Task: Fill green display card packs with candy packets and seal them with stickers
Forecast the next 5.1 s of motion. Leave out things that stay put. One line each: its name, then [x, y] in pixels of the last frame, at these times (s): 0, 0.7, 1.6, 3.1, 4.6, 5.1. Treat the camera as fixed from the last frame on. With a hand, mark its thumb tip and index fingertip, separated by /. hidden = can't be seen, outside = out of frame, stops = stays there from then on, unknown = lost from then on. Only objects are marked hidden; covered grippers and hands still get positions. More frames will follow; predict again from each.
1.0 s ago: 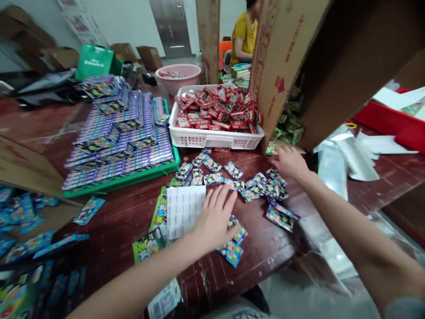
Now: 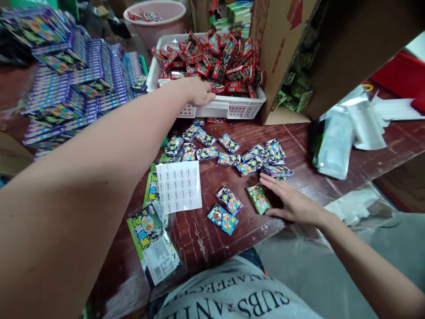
green display card pack: [153, 242] [153, 242] [153, 242] [162, 258] [173, 252] [173, 258]
blue candy packet: [222, 219] [222, 219] [208, 240] [210, 227] [202, 236] hidden
purple candy packet: [229, 200] hidden [215, 221] hidden [214, 232] [210, 239]
green candy packet: [259, 198] [241, 199] stops
red candy packet: hidden [239, 182] [264, 200] hidden [226, 232] [220, 236]
right hand: [267, 210]/[260, 180] [249, 212]/[258, 163] [263, 213]/[256, 188] [208, 252]/[200, 223] [225, 250]/[207, 227] [218, 252]/[201, 230]

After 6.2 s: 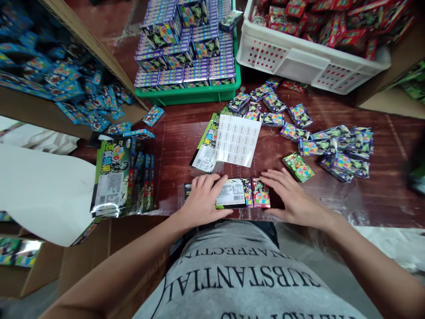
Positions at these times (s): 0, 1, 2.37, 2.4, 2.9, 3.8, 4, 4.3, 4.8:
green display card pack: [216, 193] [220, 191] [226, 177] [226, 175] [228, 192] [222, 186] [221, 185] [225, 183] [225, 179]
green candy packet: [298, 167] [298, 167] [255, 163] [254, 159] hidden hidden hidden hidden hidden
red candy packet: [261, 192] [252, 188] hidden hidden hidden hidden hidden hidden hidden
left hand: [230, 211]/[228, 178] [244, 205]/[245, 176] [251, 188]/[239, 154] [251, 185]/[236, 151] [225, 170]/[223, 156] [220, 157]/[219, 159] [219, 157]/[219, 159] [225, 159]/[223, 157] [225, 158]/[223, 156]
right hand: [262, 211]/[255, 179] [253, 206]/[251, 175] [254, 188]/[256, 152] [255, 183]/[258, 150] [246, 169]/[244, 155] [234, 157]/[235, 160] [234, 157]/[235, 162] [235, 134]/[231, 135] [222, 116]/[221, 114]

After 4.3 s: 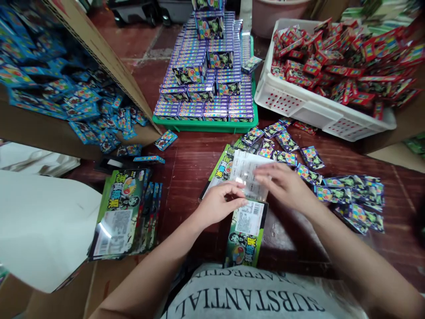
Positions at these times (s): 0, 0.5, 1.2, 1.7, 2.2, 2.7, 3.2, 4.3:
green display card pack: [246, 232] [243, 222] [246, 221] [246, 226] [236, 235] [271, 235] [258, 261] [252, 271]
left hand: [246, 203]/[244, 200] [243, 197]/[241, 196] [243, 199]/[245, 195] [244, 201]/[244, 197] [232, 202]/[222, 191] [251, 242]/[243, 222] [251, 226]/[249, 222] [246, 236]/[248, 229]
right hand: [259, 179]/[253, 177] [240, 151]/[239, 148] [259, 191]/[249, 178] [253, 199]/[247, 172] [278, 210]/[291, 180] [295, 223]/[322, 197] [276, 234]/[296, 204] [280, 243]/[281, 216]

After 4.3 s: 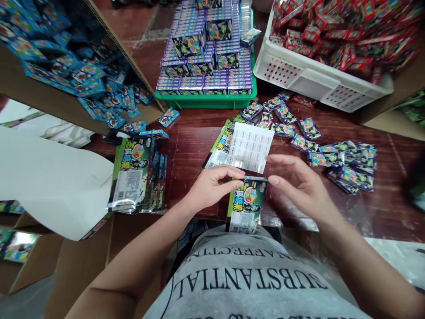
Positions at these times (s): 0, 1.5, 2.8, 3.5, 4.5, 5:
green display card pack: [246, 206] [112, 168] stops
green display card pack: [222, 147] [215, 158] [216, 194] [224, 174] [217, 154] [217, 154]
blue candy packet: [169, 117] [169, 117] [169, 117] [169, 117] [175, 119] [256, 184]
purple candy packet: hidden hidden hidden hidden [185, 58] [272, 139]
left hand: [242, 184]/[243, 180] [161, 163]/[135, 139] [224, 193]/[226, 186] [217, 181]/[210, 170] [182, 112]/[170, 106] [260, 188]/[266, 151]
right hand: [270, 184]/[272, 162] [196, 208]/[200, 180] [226, 183]/[228, 186] [224, 163]/[227, 164] [183, 45]/[184, 28] [275, 130]/[269, 119]

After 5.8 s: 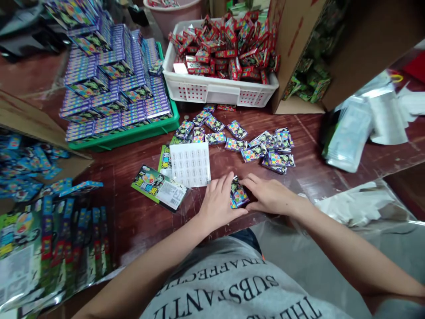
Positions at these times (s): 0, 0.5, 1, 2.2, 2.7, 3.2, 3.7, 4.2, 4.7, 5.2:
green display card pack: [159, 188] [159, 188] [159, 188] [159, 188] [159, 188] [159, 188] [159, 188] [160, 187] [164, 218] [178, 230]
blue candy packet: [232, 200] [222, 199] [213, 198] [213, 198] [213, 198] [213, 198] [213, 198] [213, 198] [213, 198] [212, 205]
purple candy packet: [239, 193] [226, 194] [227, 192] [227, 192] [227, 192] [227, 192] [227, 192] [227, 192] [226, 201] [225, 210]
red candy packet: hidden hidden hidden [245, 175] [258, 195] [264, 188] [254, 190] [243, 196] stops
green candy packet: hidden hidden hidden [291, 171] [276, 181] [281, 187] [281, 192] [263, 193] [242, 196] [242, 196]
left hand: [244, 209]/[234, 174] [230, 202]/[229, 172] [235, 73]/[235, 80] [243, 168]/[243, 163] [254, 200]/[263, 191] [266, 201]/[262, 179] [257, 205]/[250, 181] [175, 221]/[194, 189] [177, 234]/[187, 204] [198, 241]/[192, 206]
right hand: [248, 201]/[241, 183] [254, 103]/[256, 82] [315, 71]/[335, 45] [311, 170]/[311, 163] [288, 198]/[281, 171] [287, 203]/[283, 186] [280, 205]/[279, 176] [272, 209]/[266, 183] [229, 227]/[213, 188] [218, 220]/[204, 195]

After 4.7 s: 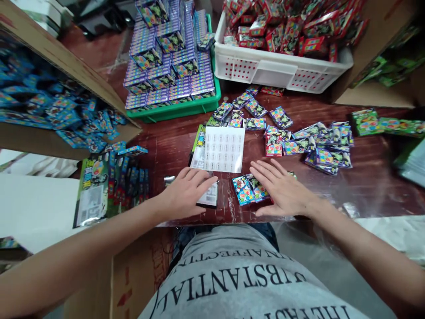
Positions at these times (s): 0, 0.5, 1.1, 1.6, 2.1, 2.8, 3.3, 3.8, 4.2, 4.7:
green display card pack: [193, 190] [204, 203] [209, 199] [207, 198] [214, 201] [218, 198] [219, 194] [222, 196] [220, 195] [220, 190]
blue candy packet: [242, 191] [242, 188] [236, 197] hidden hidden hidden hidden hidden hidden hidden
purple candy packet: [257, 187] [256, 195] [247, 199] [247, 192] [242, 202] hidden hidden hidden hidden hidden
red candy packet: [274, 187] [274, 187] [274, 187] [274, 187] [274, 187] [257, 194] [254, 187] hidden hidden hidden
green candy packet: [291, 175] [291, 175] [291, 175] [291, 175] [291, 175] [271, 196] [267, 192] [256, 191] [259, 172] [240, 176]
left hand: [205, 206]/[217, 181] [222, 217]/[222, 184] [224, 215]/[226, 183] [225, 214]/[228, 184] [231, 219]/[235, 186] [237, 215]/[238, 181] [240, 207]/[238, 176] [242, 211]/[242, 179] [240, 208]/[237, 174] [240, 199]/[230, 165]
right hand: [256, 213]/[248, 171] [246, 204]/[236, 176] [254, 214]/[243, 185] [253, 206]/[245, 182] [247, 217]/[240, 190] [265, 209]/[254, 188] [258, 201]/[248, 184] [269, 206]/[256, 181] [267, 191]/[258, 165] [256, 190]/[240, 167]

